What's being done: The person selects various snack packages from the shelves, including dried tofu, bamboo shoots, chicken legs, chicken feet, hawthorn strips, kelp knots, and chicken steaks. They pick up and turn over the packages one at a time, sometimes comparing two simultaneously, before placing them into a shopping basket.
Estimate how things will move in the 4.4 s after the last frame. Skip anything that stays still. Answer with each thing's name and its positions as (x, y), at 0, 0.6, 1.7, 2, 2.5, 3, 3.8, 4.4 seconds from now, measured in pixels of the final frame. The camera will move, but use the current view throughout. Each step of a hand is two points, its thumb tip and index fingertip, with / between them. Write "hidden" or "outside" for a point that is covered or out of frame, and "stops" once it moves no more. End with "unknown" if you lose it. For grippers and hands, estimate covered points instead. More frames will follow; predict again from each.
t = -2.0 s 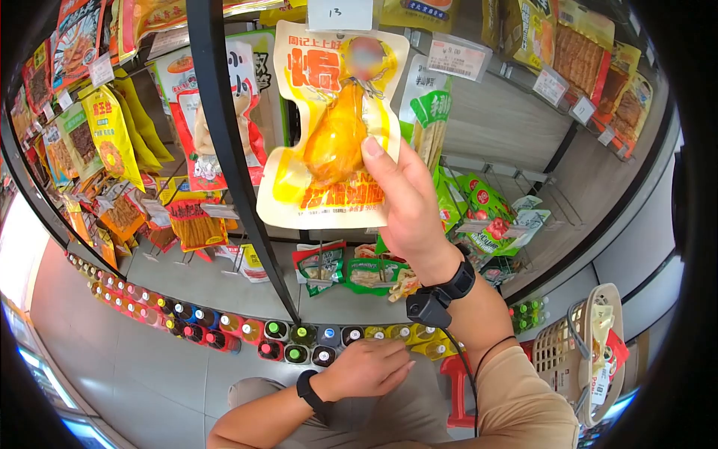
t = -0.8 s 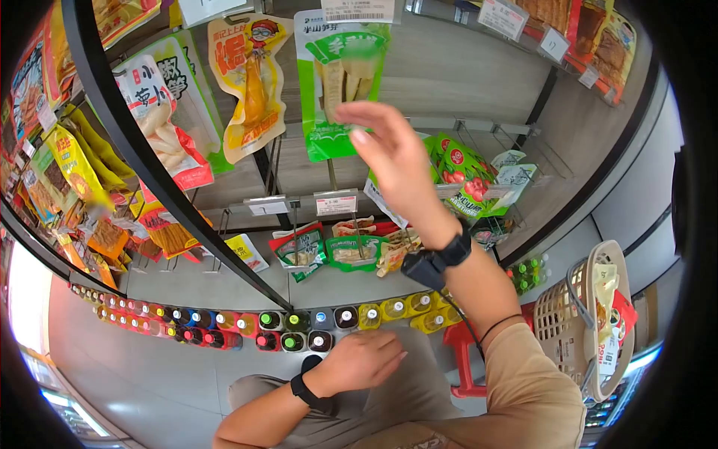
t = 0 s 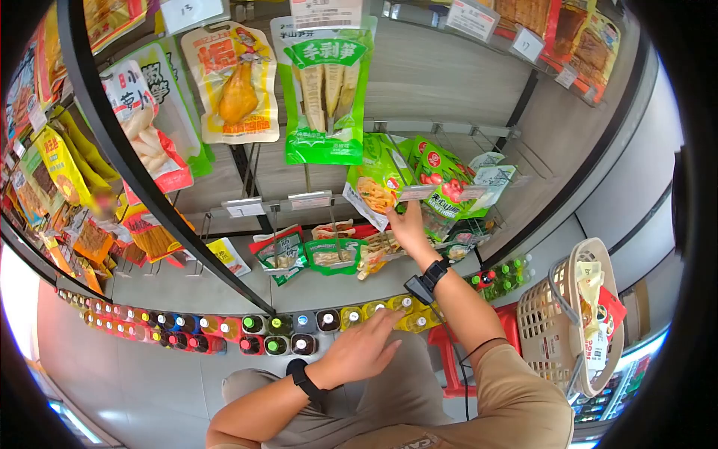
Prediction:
green chicken feet packet: (376, 189) (365, 185) (399, 240) (402, 278) (398, 295) (387, 289) (444, 207) (437, 117)
green chicken feet packet: (395, 157) (394, 157) hidden hidden (397, 350) (388, 329) (373, 295) (376, 294)
left hand: (396, 344)/(399, 315) (367, 352)/(365, 324) (381, 344)/(385, 323) (356, 307)/(349, 282) (385, 314)/(378, 293) (375, 298)/(364, 282) (370, 296)/(366, 291) (366, 302)/(361, 294)
right hand: (388, 208)/(402, 191) (382, 177)/(397, 162) (425, 234)/(419, 228) (428, 266)/(423, 258) (427, 287)/(423, 283) (414, 310)/(414, 297) (468, 223)/(470, 211) (471, 136)/(467, 126)

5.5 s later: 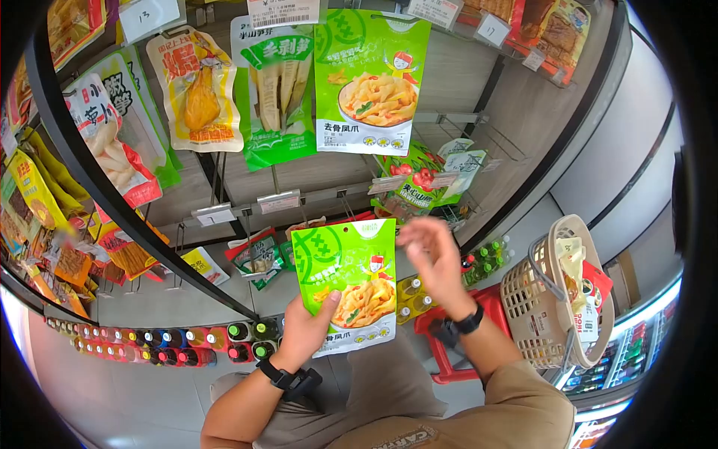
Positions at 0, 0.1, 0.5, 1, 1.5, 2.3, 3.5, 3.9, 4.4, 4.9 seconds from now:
green chicken feet packet: (347, 285) (346, 283) (378, 243) (399, 111) (393, 114) (384, 93) stops
green hawthorn packet: (417, 182) (417, 182) (417, 182) (417, 182) (417, 182) (417, 182) (417, 182) (417, 182) (447, 186) (434, 177)
left hand: (336, 295)/(334, 290) (336, 294)/(335, 289) (332, 284)/(337, 275) (362, 310)/(362, 306) (357, 313)/(359, 310) (360, 316)/(361, 313) (327, 315)/(326, 314) (392, 233)/(374, 198) (402, 183)/(391, 174) (398, 190)/(390, 185)
right hand: (410, 246)/(412, 225) (393, 286)/(390, 268) (392, 284)/(387, 274) (421, 154)/(407, 142) (421, 146)/(404, 134) (404, 270)/(398, 260) (356, 331)/(348, 327) (402, 331)/(397, 328) (445, 332)/(441, 328) (424, 304)/(419, 300)

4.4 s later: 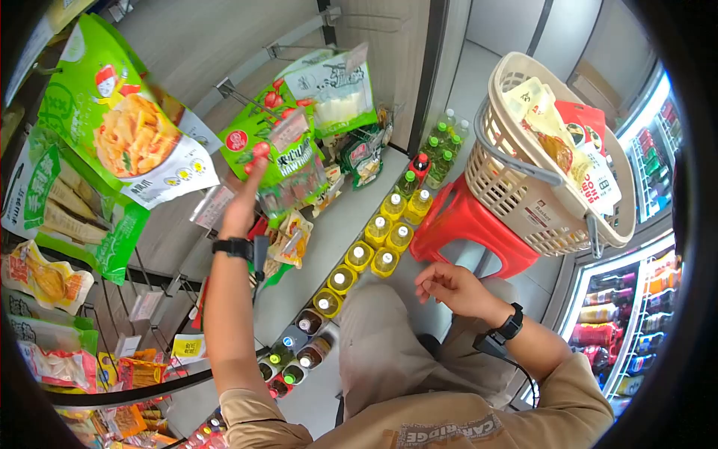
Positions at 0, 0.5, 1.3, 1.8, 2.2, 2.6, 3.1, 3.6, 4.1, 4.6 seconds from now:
green hawthorn packet: (276, 152) (280, 151) (294, 159) (346, 214) (371, 221) (378, 193) (321, 132) (209, 18) (197, 4) outside
green hawthorn packet: hidden hidden (331, 215) (407, 223) (417, 199) (424, 157) (425, 168) (391, 176) (385, 175) (383, 173)
left hand: (264, 160)/(256, 152) (272, 165)/(266, 161) (283, 186)/(276, 179) (323, 236)/(315, 218) (358, 243)/(352, 226) (385, 265)/(379, 258) (362, 238)/(354, 226) (244, 140)/(243, 137) (226, 113)/(233, 115) (236, 129)/(261, 119)
right hand: (426, 287)/(419, 285) (371, 286)/(363, 284) (406, 264)/(400, 260) (421, 220)/(412, 216) (413, 257)/(403, 231) (424, 213)/(421, 201) (438, 203)/(420, 201) (422, 199)/(407, 195) (418, 196)/(403, 193) (415, 195)/(400, 191)

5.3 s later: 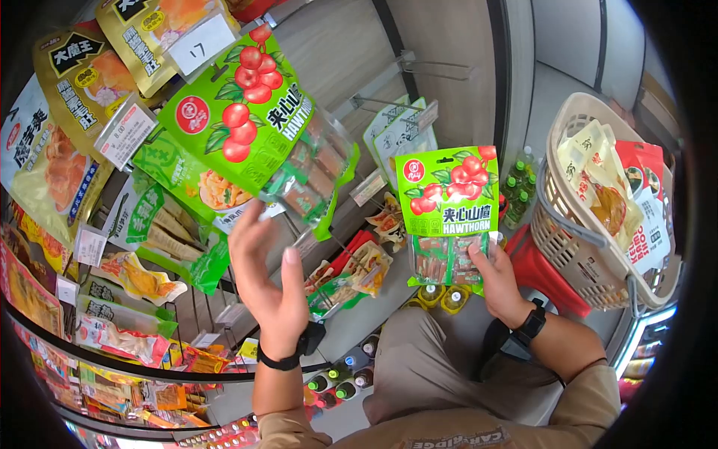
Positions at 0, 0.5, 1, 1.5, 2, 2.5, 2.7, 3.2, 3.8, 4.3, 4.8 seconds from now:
green hawthorn packet: (449, 219) (438, 230) (300, 153) (270, 134) (278, 130) (282, 127) (276, 124) (265, 117) stops
panda bamboo shoot packet: (406, 137) (406, 137) (406, 137) (406, 137) (406, 137) (406, 137) (406, 137) (406, 137) (408, 147) (427, 168) (436, 178)
panda bamboo shoot packet: (384, 126) (384, 126) (384, 126) (384, 126) (384, 126) (384, 126) (384, 126) (384, 126) (389, 126) (411, 127) (439, 130)
left hand: (291, 249)/(266, 218) (410, 313)/(403, 282) (336, 252)/(327, 238) (292, 219)/(296, 210) (293, 218)/(301, 210) (286, 208)/(302, 201) (273, 195)/(298, 190) (364, 292)/(338, 268) (408, 175)/(379, 161) (424, 190)/(418, 184) (434, 205)/(427, 195)
right hand: (475, 246)/(463, 243) (480, 258)/(465, 253) (482, 251)/(453, 258) (475, 252)/(447, 266) (472, 256)/(447, 270) (462, 262)/(442, 276) (460, 262)/(442, 276) (457, 263)/(441, 276) (463, 290)/(447, 299) (463, 313)/(453, 316) (459, 312)/(450, 312)

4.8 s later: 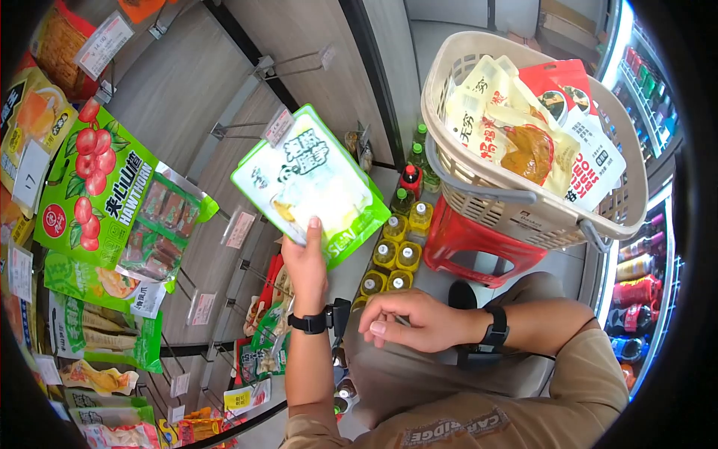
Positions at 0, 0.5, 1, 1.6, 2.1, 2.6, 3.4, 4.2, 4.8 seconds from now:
panda bamboo shoot packet: (311, 189) (328, 201) (321, 251) (319, 265) (326, 252) (329, 249) (223, 49) (217, 23) (179, 48)
panda bamboo shoot packet: (283, 142) (314, 136) (290, 205) (360, 225) (382, 210) (400, 191) (360, 237) (355, 251) (352, 256)
left hand: (317, 218)/(309, 208) (335, 233)/(329, 223) (335, 280)/(330, 268) (336, 289)/(334, 271) (348, 293)/(337, 278) (325, 286)/(341, 288) (268, 97)/(277, 98) (246, 62)/(257, 63) (233, 72)/(234, 70)
right hand: (373, 329)/(367, 330) (370, 337)/(363, 335) (399, 245)/(400, 213) (384, 257)/(372, 247) (390, 241)/(382, 231) (409, 210)/(394, 204) (389, 225)/(376, 219) (382, 237)/(371, 232) (379, 243)/(367, 241)

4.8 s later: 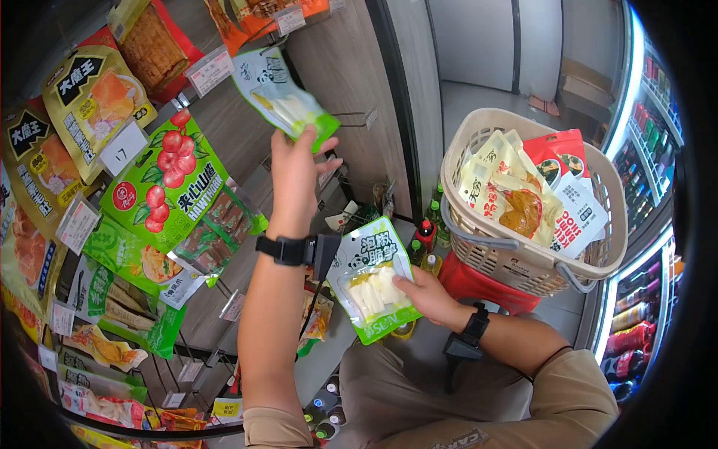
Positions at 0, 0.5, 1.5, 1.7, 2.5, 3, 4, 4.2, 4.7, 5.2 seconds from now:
panda bamboo shoot packet: (374, 281) (382, 258) (263, 143) (260, 139) (264, 163) (264, 163) (264, 163) (264, 163) (264, 163) hidden
left hand: (308, 124)/(304, 120) (330, 281)/(301, 254) (268, 174)/(266, 168) (265, 169)/(261, 162) (287, 255)/(222, 213) (327, 359)/(328, 352) (257, 383)/(242, 390) (256, 381)/(247, 384) (261, 377)/(257, 379) (268, 381)/(266, 379)
right hand: (395, 277)/(385, 275) (411, 263)/(399, 255) unknown

